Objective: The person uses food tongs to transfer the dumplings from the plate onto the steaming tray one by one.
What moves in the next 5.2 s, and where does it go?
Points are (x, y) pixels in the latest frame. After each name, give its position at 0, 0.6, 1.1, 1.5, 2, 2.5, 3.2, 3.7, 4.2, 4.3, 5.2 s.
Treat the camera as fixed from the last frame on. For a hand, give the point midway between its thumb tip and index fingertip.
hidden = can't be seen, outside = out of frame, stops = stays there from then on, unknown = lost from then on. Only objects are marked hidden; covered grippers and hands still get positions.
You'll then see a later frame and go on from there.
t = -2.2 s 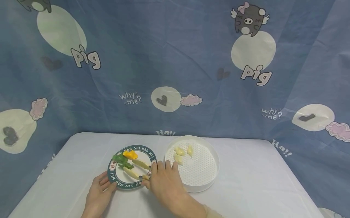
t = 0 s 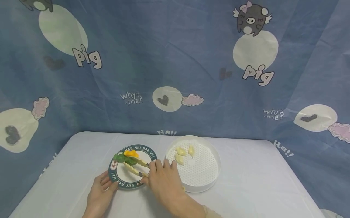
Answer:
yellow-tipped food tongs: (144, 170) (160, 163) (173, 160) (184, 160) (188, 164) (188, 163) (180, 163) (165, 163) (155, 162) (154, 162) (145, 160)
green dumpling: (130, 160) (146, 152) (160, 148) (171, 148) (176, 152) (171, 157) stops
right hand: (144, 173) (159, 167) (171, 164) (182, 164) (186, 168) (186, 168) (178, 164) (163, 165) (153, 164) (152, 164) (144, 161)

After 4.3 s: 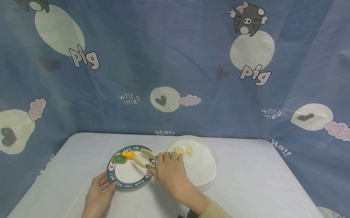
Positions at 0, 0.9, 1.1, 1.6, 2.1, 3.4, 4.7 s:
yellow-tipped food tongs: (152, 162) (143, 161) (144, 161) (144, 161) (145, 161) (175, 156) (204, 166)
orange-yellow dumpling: (129, 155) (129, 155) (130, 154) (131, 154) (131, 155) (160, 145) (188, 154)
right hand: (150, 165) (143, 162) (143, 163) (143, 164) (144, 163) (173, 160) (201, 171)

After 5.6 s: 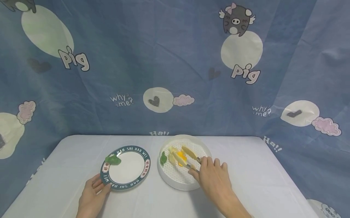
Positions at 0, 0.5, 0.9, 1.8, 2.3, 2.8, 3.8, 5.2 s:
yellow-tipped food tongs: (194, 163) (182, 160) (170, 161) (143, 170) (133, 168) (130, 166) (130, 167) (156, 162)
green dumpling: (113, 160) (113, 160) (113, 160) (113, 160) (113, 160) (113, 160) (115, 160) (140, 152)
right hand: (191, 168) (180, 165) (169, 165) (142, 170) (132, 168) (129, 168) (130, 170) (154, 166)

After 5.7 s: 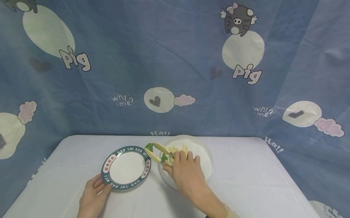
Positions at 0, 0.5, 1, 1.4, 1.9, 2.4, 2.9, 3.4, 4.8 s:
yellow-tipped food tongs: (167, 159) (184, 155) (200, 156) (208, 157) (211, 157) (211, 157) (204, 157) (186, 157) (147, 174)
green dumpling: (150, 147) (167, 142) (184, 143) (193, 143) (196, 144) (191, 148) stops
right hand: (166, 163) (182, 159) (197, 160) (206, 162) (209, 163) (208, 163) (201, 163) (185, 162) (146, 175)

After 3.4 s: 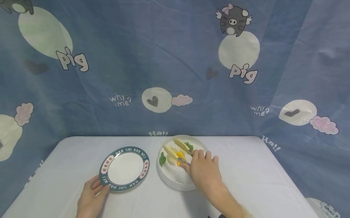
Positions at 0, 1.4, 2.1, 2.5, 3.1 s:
yellow-tipped food tongs: (184, 156) (145, 174) (146, 184) (146, 185) hidden
right hand: (183, 162) (145, 175) (145, 189) (145, 190) unknown

